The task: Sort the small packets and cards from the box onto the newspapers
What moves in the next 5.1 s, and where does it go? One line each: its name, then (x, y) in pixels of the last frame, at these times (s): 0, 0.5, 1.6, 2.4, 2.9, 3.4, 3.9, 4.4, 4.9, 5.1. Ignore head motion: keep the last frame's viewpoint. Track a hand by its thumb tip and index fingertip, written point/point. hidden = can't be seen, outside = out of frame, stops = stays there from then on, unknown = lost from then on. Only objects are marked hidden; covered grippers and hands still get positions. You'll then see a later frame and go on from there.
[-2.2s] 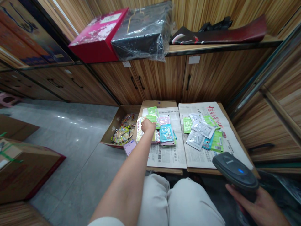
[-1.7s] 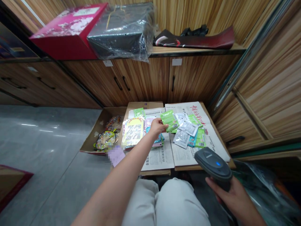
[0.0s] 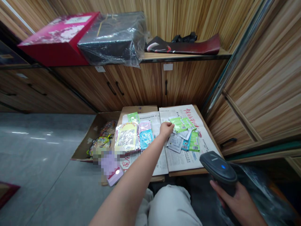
black handheld barcode scanner: (221, 172) (205, 167) (196, 163) (207, 166) (214, 167) (218, 168) (212, 170) (206, 167) stops
teal blue sachet: (146, 139) (146, 139) (155, 135) (162, 135) (176, 139) (190, 148) stops
pink sachet: (145, 126) (145, 126) (145, 126) (145, 126) (145, 126) (145, 126) (145, 126) (148, 127) (149, 129) (153, 124)
left hand: (176, 126)/(175, 127) (144, 135)/(144, 131) (156, 136)/(152, 133) (165, 135)/(159, 133) (177, 139)/(173, 138) (183, 140)/(181, 136) (143, 133)/(143, 131) (151, 131)/(143, 125) (148, 129)/(144, 126) (154, 127)/(151, 127)
right hand: (209, 180)/(214, 184) (196, 177)/(202, 181) (188, 172)/(194, 172) unknown

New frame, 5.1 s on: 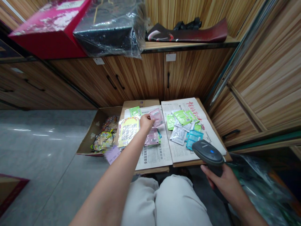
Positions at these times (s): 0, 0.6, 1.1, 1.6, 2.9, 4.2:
black handheld barcode scanner: (209, 157) (206, 157) (212, 156) (222, 156) (211, 158) (210, 159)
pink sachet: (157, 117) (169, 123) (176, 123) (189, 123) (188, 129) (188, 129)
pink sachet: (152, 137) (152, 137) (152, 137) (152, 137) (158, 130) (171, 128)
left hand: (157, 120)/(154, 120) (170, 124)/(165, 124) (174, 125)/(169, 125) (183, 126)/(182, 125) (159, 129)/(155, 124) (171, 121)/(165, 122)
right hand: (200, 165)/(205, 170) (198, 165)/(203, 171) (203, 164)/(208, 169) (210, 164)/(214, 168) (202, 167)/(207, 172) (201, 168)/(206, 172)

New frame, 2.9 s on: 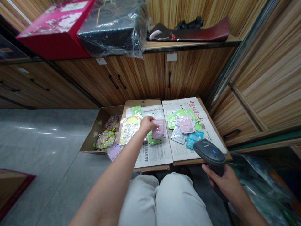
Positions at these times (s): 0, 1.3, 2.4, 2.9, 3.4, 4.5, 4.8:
black handheld barcode scanner: (211, 156) (209, 157) (215, 158) (214, 158) (213, 158) (223, 160) (224, 160)
pink sachet: (159, 129) (172, 127) (185, 119) stops
green sachet: (152, 139) (152, 139) (152, 139) (154, 135) (155, 135) (180, 124) (183, 124)
left hand: (160, 128)/(156, 123) (171, 120)/(165, 121) (155, 124)/(156, 122) (155, 139)/(152, 124) (155, 142)/(153, 127) (179, 121)/(174, 121) (180, 123)/(175, 122)
right hand: (201, 165)/(207, 170) (201, 166)/(206, 170) (205, 167)/(211, 173) (204, 167)/(210, 173) (204, 167)/(208, 173) (213, 171)/(219, 177) (215, 171)/(218, 172)

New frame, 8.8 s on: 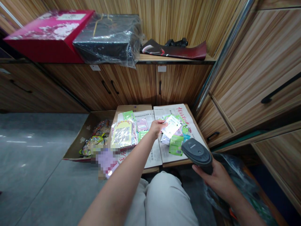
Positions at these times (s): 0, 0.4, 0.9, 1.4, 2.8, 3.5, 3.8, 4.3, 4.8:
black handheld barcode scanner: (198, 156) (198, 156) (205, 154) (206, 157) (196, 156) (197, 155) (206, 155) (211, 156) (213, 157)
green sachet: (142, 136) (142, 136) (142, 136) (142, 136) (161, 127) (162, 127) (166, 130) (172, 134) (175, 138)
left hand: (171, 124)/(168, 122) (169, 123)/(166, 123) (167, 122)/(164, 122) (161, 127)/(162, 126) (161, 124)/(157, 124) (161, 125)/(158, 125) (166, 127)/(162, 128) (171, 136)/(169, 131) (175, 145)/(170, 127)
right hand: (192, 165)/(193, 159) (192, 165)/(193, 161) (198, 163)/(203, 165) (198, 166)/(203, 168) (188, 165)/(193, 168) (189, 163)/(194, 167) (197, 162)/(201, 165) (201, 163)/(205, 166) (203, 163)/(207, 165)

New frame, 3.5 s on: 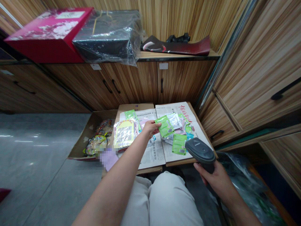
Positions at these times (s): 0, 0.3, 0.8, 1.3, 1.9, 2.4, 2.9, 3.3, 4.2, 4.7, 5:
black handheld barcode scanner: (202, 154) (211, 154) (216, 155) (218, 157) (217, 157) (215, 157) (213, 157) (211, 157) (202, 156) (205, 154) (208, 154)
teal blue sachet: (190, 137) (190, 137) (190, 137) (190, 137) (198, 135) stops
green sachet: (179, 144) (179, 144) (179, 144) (179, 144) (190, 140) (187, 141) stops
silver-white sachet: (174, 121) (174, 121) (174, 121) (174, 121) (181, 117) stops
green sachet: (165, 126) (169, 129) (175, 133) (178, 137) (184, 134) (177, 136) stops
silver-white sachet: (152, 139) (152, 139) (152, 139) (152, 139) (152, 139) (152, 139) (152, 139) (148, 135) (166, 127) (172, 126) (172, 127)
left hand: (164, 124)/(160, 124) (169, 126)/(165, 127) (174, 135)/(172, 129) (178, 143)/(173, 125) (184, 139)/(177, 122) (172, 134)/(167, 126) (150, 145)/(146, 131) (149, 143)/(148, 134) (166, 124)/(160, 124) (167, 129)/(160, 127) (167, 130)/(161, 127)
right hand: (193, 163)/(199, 167) (201, 162)/(206, 165) (206, 162)/(210, 166) (208, 163)/(211, 165) (207, 163)/(210, 164) (206, 164)/(208, 164) (203, 165)/(206, 164) (201, 165)/(205, 165) (194, 165)/(200, 168) (195, 160)/(196, 163) (197, 158)/(199, 161)

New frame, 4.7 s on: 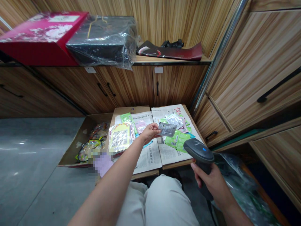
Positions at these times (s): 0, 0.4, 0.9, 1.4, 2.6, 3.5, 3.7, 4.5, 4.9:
black handheld barcode scanner: (200, 156) (203, 155) (206, 154) (208, 154) stops
silver-white sachet: (167, 129) (168, 130) (157, 119) (161, 121) hidden (163, 120) (163, 120) hidden hidden
pink sachet: (141, 126) (141, 126) (141, 126) (141, 126) (161, 121) (179, 129) (178, 129) (160, 122) (163, 122)
left hand: (164, 132)/(157, 130) (164, 133)/(157, 130) (155, 122)/(152, 122) (162, 127)/(162, 125) (163, 124)/(162, 124) (180, 135)/(179, 134) (180, 134)/(178, 134) (156, 124)/(154, 123) (160, 125)/(161, 121)
right hand: (191, 162)/(192, 165) (193, 160)/(195, 163) (196, 159)/(196, 161) (198, 160)/(200, 160) (197, 162)/(199, 164) (198, 160)/(198, 161) (198, 160)/(199, 161) (201, 160)/(203, 162) (198, 161)/(201, 162)

